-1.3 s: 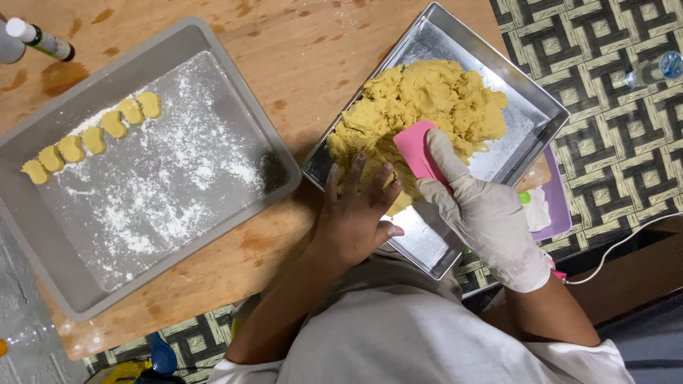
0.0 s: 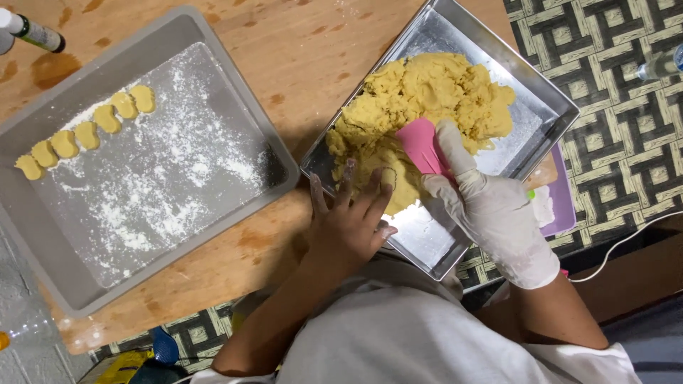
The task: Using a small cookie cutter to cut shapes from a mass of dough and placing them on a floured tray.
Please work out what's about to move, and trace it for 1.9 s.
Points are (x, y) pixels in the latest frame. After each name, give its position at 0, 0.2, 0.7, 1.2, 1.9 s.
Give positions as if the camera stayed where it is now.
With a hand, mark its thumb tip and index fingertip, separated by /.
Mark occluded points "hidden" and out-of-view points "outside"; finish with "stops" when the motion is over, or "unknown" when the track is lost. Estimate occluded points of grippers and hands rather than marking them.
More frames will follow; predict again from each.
pink plastic dough cutter: (424, 148) (410, 161) (396, 168) (395, 170) (389, 172)
left hand: (395, 228)/(390, 184) (395, 230)/(385, 193) (398, 229)/(385, 200) (395, 224)/(388, 206) (397, 223)/(388, 205)
right hand: (433, 184)/(444, 129) (426, 190)/(424, 146) (411, 197)/(412, 179) (408, 190)/(403, 174) (413, 193)/(394, 168)

